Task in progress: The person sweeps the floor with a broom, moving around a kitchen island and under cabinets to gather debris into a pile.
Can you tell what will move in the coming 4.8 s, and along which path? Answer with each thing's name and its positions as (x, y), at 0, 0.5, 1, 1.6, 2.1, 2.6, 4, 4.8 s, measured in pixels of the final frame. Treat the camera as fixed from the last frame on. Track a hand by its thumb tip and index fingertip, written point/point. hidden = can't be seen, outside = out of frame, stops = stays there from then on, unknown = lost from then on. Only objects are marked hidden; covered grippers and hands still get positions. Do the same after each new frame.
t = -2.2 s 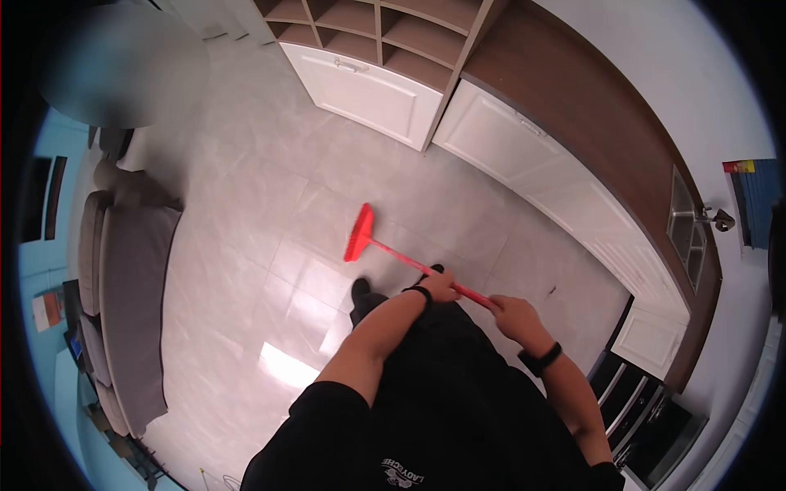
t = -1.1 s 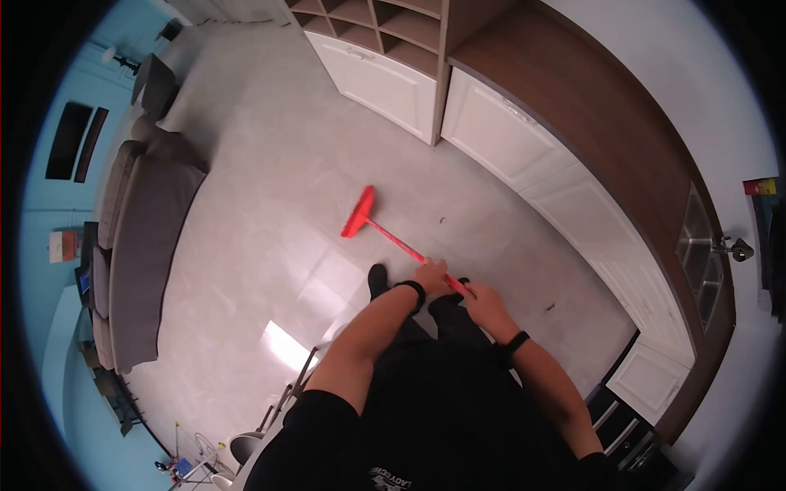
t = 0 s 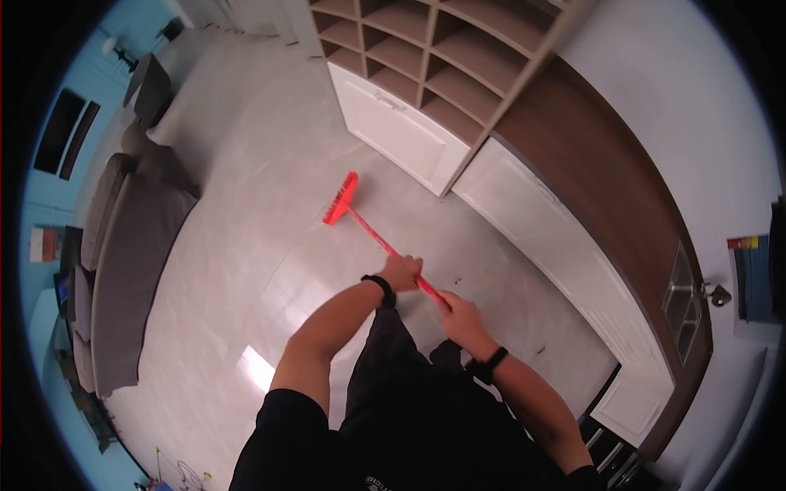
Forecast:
red broom: (371, 232) (356, 186) (464, 257) (531, 346) (497, 285) (512, 288) (346, 299) (467, 332)
left hand: (419, 282)/(414, 270) (396, 227)/(385, 207) (493, 333)/(490, 315) (538, 416)/(539, 408) (516, 348)/(514, 340) (519, 354)/(519, 339) (397, 328)/(385, 317) (516, 379)/(513, 366)
right hand: (438, 302)/(439, 292) (409, 226)/(411, 224) (517, 344)/(515, 342) (571, 437)/(569, 433) (550, 373)/(546, 369) (541, 373)/(537, 370) (418, 335)/(419, 331) (547, 392)/(546, 391)

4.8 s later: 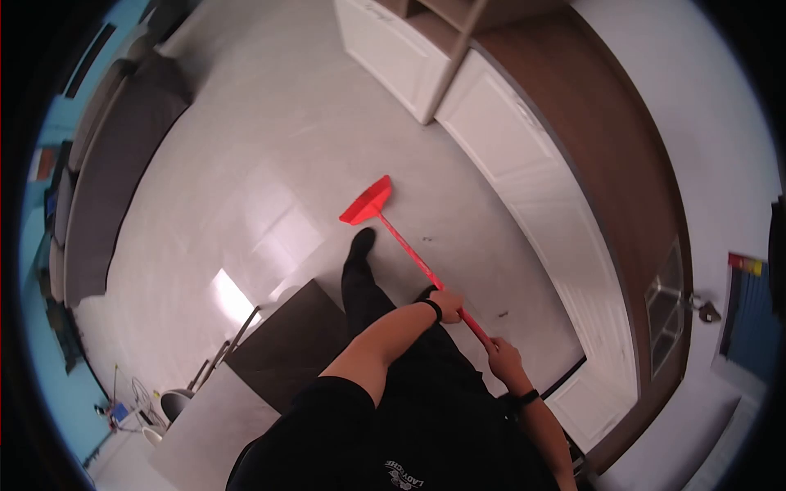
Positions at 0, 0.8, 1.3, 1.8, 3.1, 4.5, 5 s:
red broom: (407, 247) (352, 268) (318, 297) (400, 340) (473, 305) (467, 391) (445, 383)
left hand: (456, 320)/(457, 306) (423, 322)/(420, 309) (384, 327)/(373, 314) (464, 375)/(456, 362) (491, 343)/(486, 331) (486, 415)/(484, 403) (475, 405)/(469, 390)
right hand: (488, 341)/(489, 342) (458, 355)/(456, 354) (398, 351)/(406, 351) (487, 398)/(490, 398) (517, 377)/(516, 375) (520, 441)/(517, 439) (503, 430)/(504, 429)

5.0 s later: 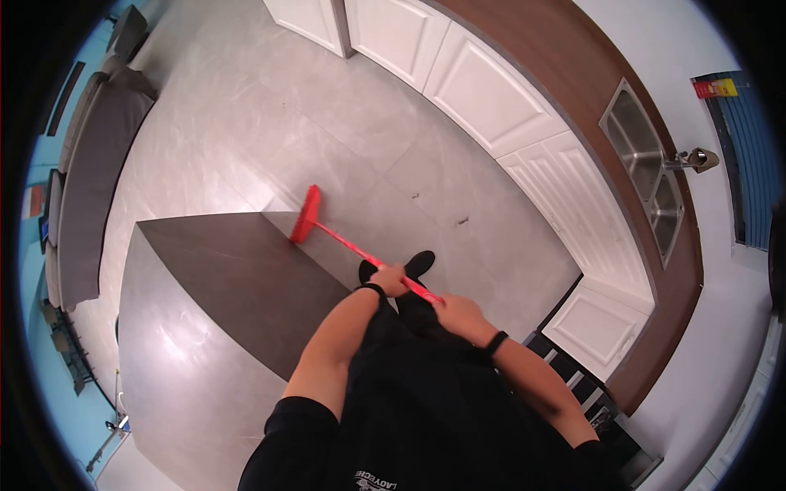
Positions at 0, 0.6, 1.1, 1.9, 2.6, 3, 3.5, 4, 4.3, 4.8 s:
red broom: (349, 244) (500, 247) (476, 194) (377, 67) (477, 201) (501, 251) (529, 225) (504, 263) (501, 277) (513, 209)
left hand: (408, 289)/(400, 272) (529, 316)/(531, 303) (510, 272)/(507, 263) (402, 116)/(397, 108) (467, 288)/(470, 275) (470, 329)/(476, 320) (494, 276)/(500, 268) (456, 319)/(465, 314) (448, 339)/(455, 331) (469, 271)/(476, 259)
right hand: (435, 302)/(443, 307) (569, 336)/(567, 340) (558, 302)/(555, 306) (425, 105)/(427, 119) (496, 315)/(489, 323) (512, 362)/(503, 365) (519, 305)/(511, 309) (463, 358)/(453, 360) (469, 381)/(457, 381) (500, 305)/(489, 310)

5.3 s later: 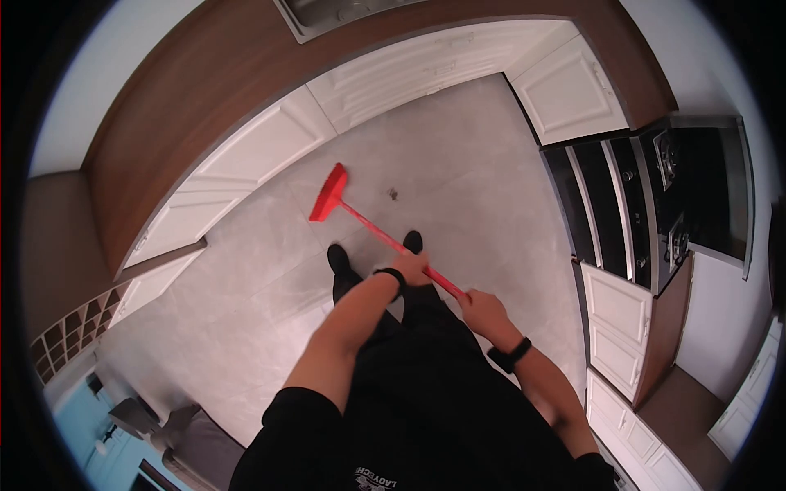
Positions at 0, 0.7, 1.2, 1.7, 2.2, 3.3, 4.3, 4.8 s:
red broom: (373, 228) (417, 218) (457, 263) (390, 239) (335, 213) (318, 215) (295, 209) (314, 195)
left hand: (431, 281)/(423, 263) (450, 255)/(445, 244) (490, 315)/(480, 300) (372, 319)/(367, 314) (292, 272)/(294, 257) (269, 293)/(256, 275) (241, 300)/(224, 289) (294, 297)/(279, 288)
right hand: (461, 294)/(469, 304) (531, 297)/(510, 285) (440, 269)/(440, 248) (400, 243)/(400, 234) (348, 224)/(350, 217) (342, 222)/(348, 214) (325, 217)/(329, 209) (340, 217)/(337, 206)

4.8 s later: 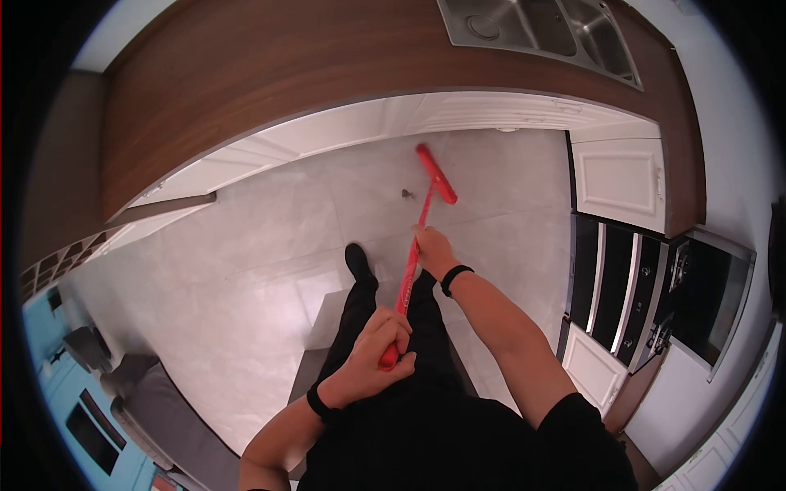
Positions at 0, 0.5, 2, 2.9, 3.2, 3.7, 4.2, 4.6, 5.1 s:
red broom: (420, 228) (395, 250) (405, 288) (444, 338) (475, 349) (512, 343) (601, 383) (607, 373) (559, 345)
left hand: (412, 359)/(400, 349) (390, 397)/(381, 390) (396, 431)/(398, 426) (463, 476)/(477, 476) (488, 479)/(506, 478) (526, 463)/(547, 457) (562, 430)/(584, 427) (570, 423)/(586, 423) (543, 372)/(549, 367)
right hand: (415, 244)/(415, 232) (396, 272)/(393, 260) (404, 272)/(410, 262) (425, 300)/(427, 293) (446, 317)/(448, 306) (467, 322)/(469, 311) (501, 309)/(499, 295) (523, 328)/(517, 329) (513, 334)/(510, 340)

